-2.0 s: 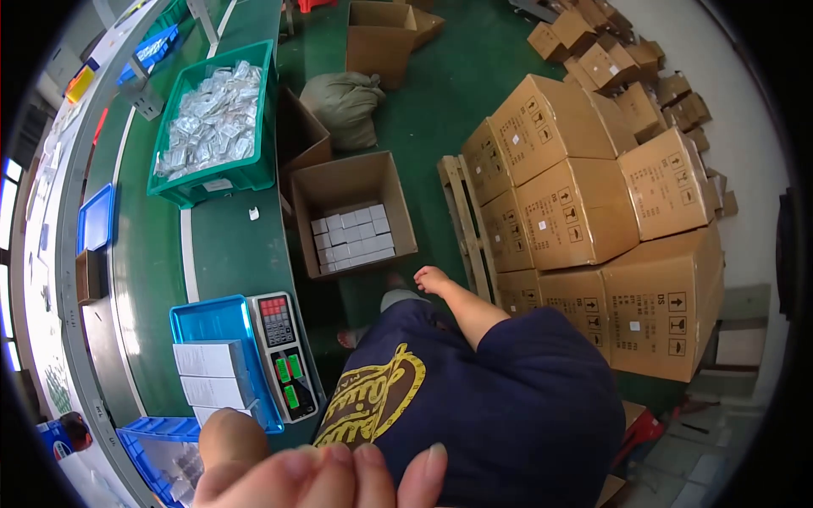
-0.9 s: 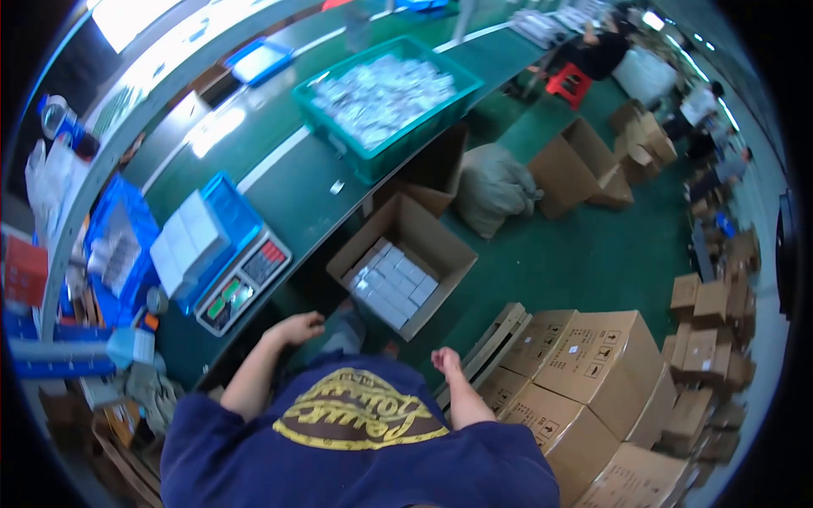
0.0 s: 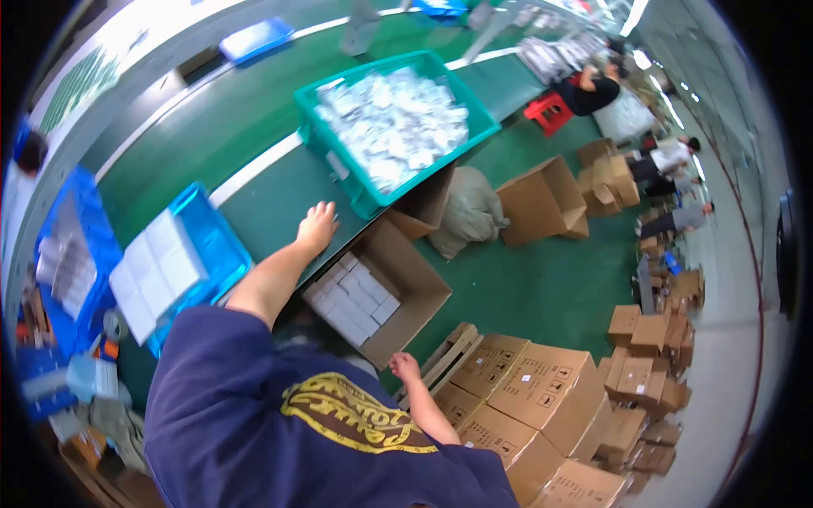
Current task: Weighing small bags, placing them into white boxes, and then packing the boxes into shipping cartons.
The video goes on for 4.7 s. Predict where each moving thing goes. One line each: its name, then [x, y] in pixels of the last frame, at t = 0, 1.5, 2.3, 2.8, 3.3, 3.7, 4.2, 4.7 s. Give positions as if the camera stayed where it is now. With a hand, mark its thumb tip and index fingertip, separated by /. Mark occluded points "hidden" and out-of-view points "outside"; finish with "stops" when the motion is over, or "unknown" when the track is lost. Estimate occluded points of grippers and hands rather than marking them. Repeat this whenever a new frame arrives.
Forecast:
left hand: [335, 226]/[329, 209] [305, 231]/[306, 223] [305, 236]/[303, 225] [305, 233]/[306, 232] [303, 229]/[303, 236] [302, 230]/[303, 231] stops
right hand: [395, 354]/[392, 356] [371, 339]/[371, 339] [369, 339]/[370, 338] [365, 338]/[364, 338] [364, 338]/[364, 338] [364, 337]/[364, 337] [364, 338]/[364, 336] [485, 277]/[489, 268]

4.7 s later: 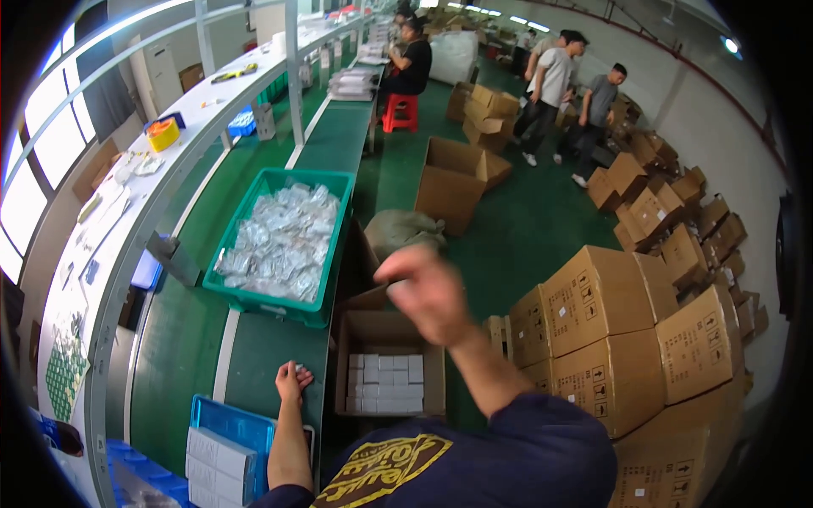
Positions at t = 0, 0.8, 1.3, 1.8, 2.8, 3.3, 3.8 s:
white product box: hidden hidden hidden hidden hidden [231, 388] [279, 488]
small white paper scrap: [300, 368] [305, 364] [299, 352] [295, 325] stops
left hand: [294, 360]/[297, 361] [298, 360]/[301, 359] [297, 357]/[292, 350] [227, 326]/[223, 332] [129, 327]/[125, 329] [262, 397]/[233, 393] [316, 497]/[262, 500]
right hand: [398, 300]/[395, 291] [626, 489]/[644, 479] unknown

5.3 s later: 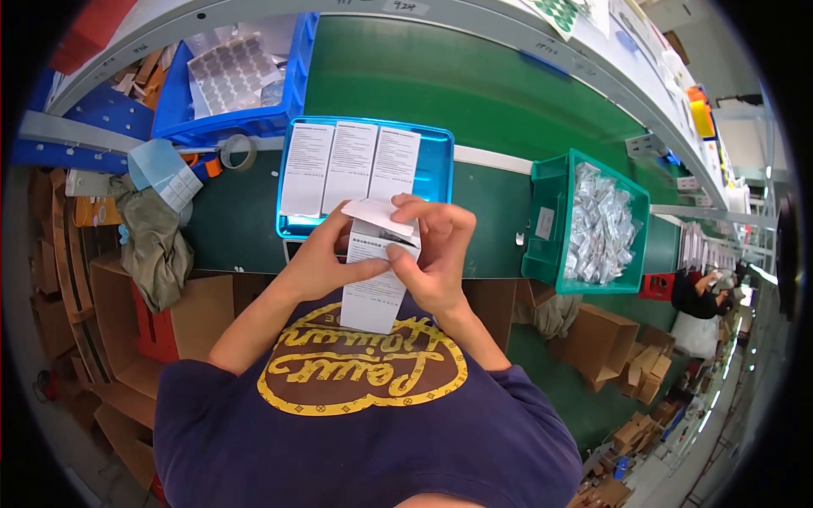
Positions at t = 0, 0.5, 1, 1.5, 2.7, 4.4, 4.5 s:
white product box: [377, 267] [387, 282] [445, 189] [434, 177] stops
left hand: [382, 269]/[376, 212] [391, 275]/[389, 220] [363, 187]/[364, 152] [342, 181]/[344, 160] [565, 90]/[619, 52] [305, 279]/[255, 263] [299, 282]/[255, 269]
right hand: [401, 248]/[413, 227] [411, 255]/[394, 234] [466, 154]/[472, 156] [502, 182]/[499, 174] [610, 133]/[620, 129] [355, 280]/[347, 258] [351, 291]/[338, 268]

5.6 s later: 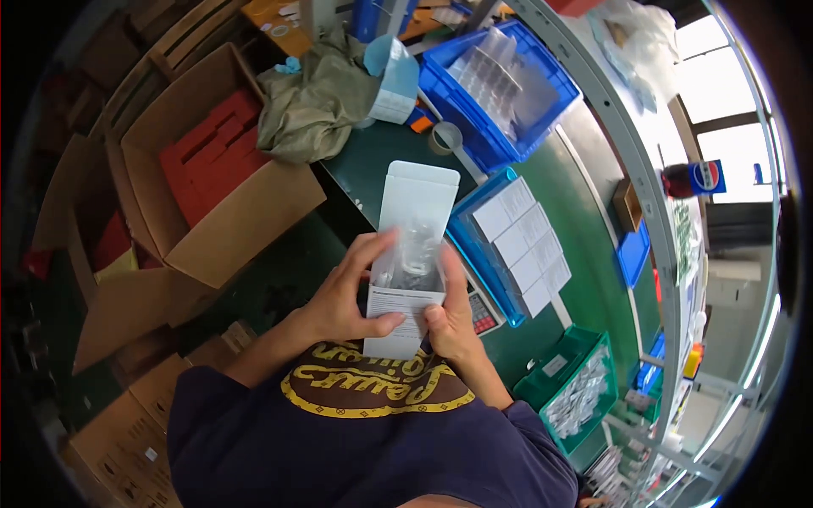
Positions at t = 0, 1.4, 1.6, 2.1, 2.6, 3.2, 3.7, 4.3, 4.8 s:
white product box: [504, 210] [504, 210] [504, 210] [504, 210] [504, 210] [491, 208] [481, 208] [527, 208] [503, 385]
white product box: [522, 235] [522, 235] [522, 235] [522, 235] [522, 235] [522, 235] [506, 237] [555, 240] [502, 427]
white product box: [536, 260] [536, 260] [536, 260] [536, 260] [536, 260] [536, 260] [528, 263] [580, 274] [508, 461]
white product box: [547, 284] [547, 284] [547, 284] [547, 284] [547, 284] [547, 284] [543, 287] [597, 299] [503, 483]
white product box: [404, 292] [512, 259] [517, 237] [534, 248] [534, 248] [517, 230] [474, 176] [525, 196] [517, 352]
left hand: [398, 322]/[395, 239] [554, 241]/[554, 225] [558, 215]/[557, 194] [421, 121]/[419, 118] [507, 142]/[507, 134] [513, 231]/[521, 185] [467, 188]/[468, 171] [496, 127]/[480, 137] [507, 359]/[521, 324]
right hand: [430, 312]/[438, 245] [562, 253]/[565, 242] [568, 234]/[572, 230] [560, 353]/[560, 355] [567, 322]/[567, 314] [522, 262]/[541, 250] [536, 286]/[541, 289] [614, 314]/[600, 317] [485, 497]/[485, 494]

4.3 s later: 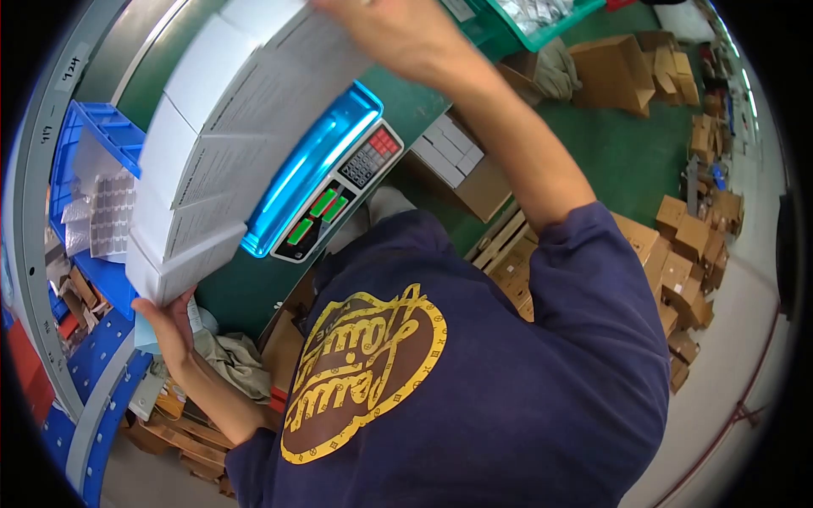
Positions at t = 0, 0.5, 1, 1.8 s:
white product box: [191, 212] [489, 188] [489, 138] [473, 108]
white product box: [211, 156] [544, 192] [510, 143] [484, 121]
white product box: [248, 91] [590, 203] [536, 147] [499, 132]
white product box: [292, 32] [621, 204] [553, 153] [511, 145]
white product box: [178, 263] [408, 186] [459, 139] [456, 99]
left hand: [140, 291]/[158, 259] [414, 234]/[364, 162] [462, 143]/[440, 132] [455, 93]/[455, 83]
right hand: outside [633, 229]/[631, 198] [558, 156]/[555, 150] [507, 148]/[519, 149]

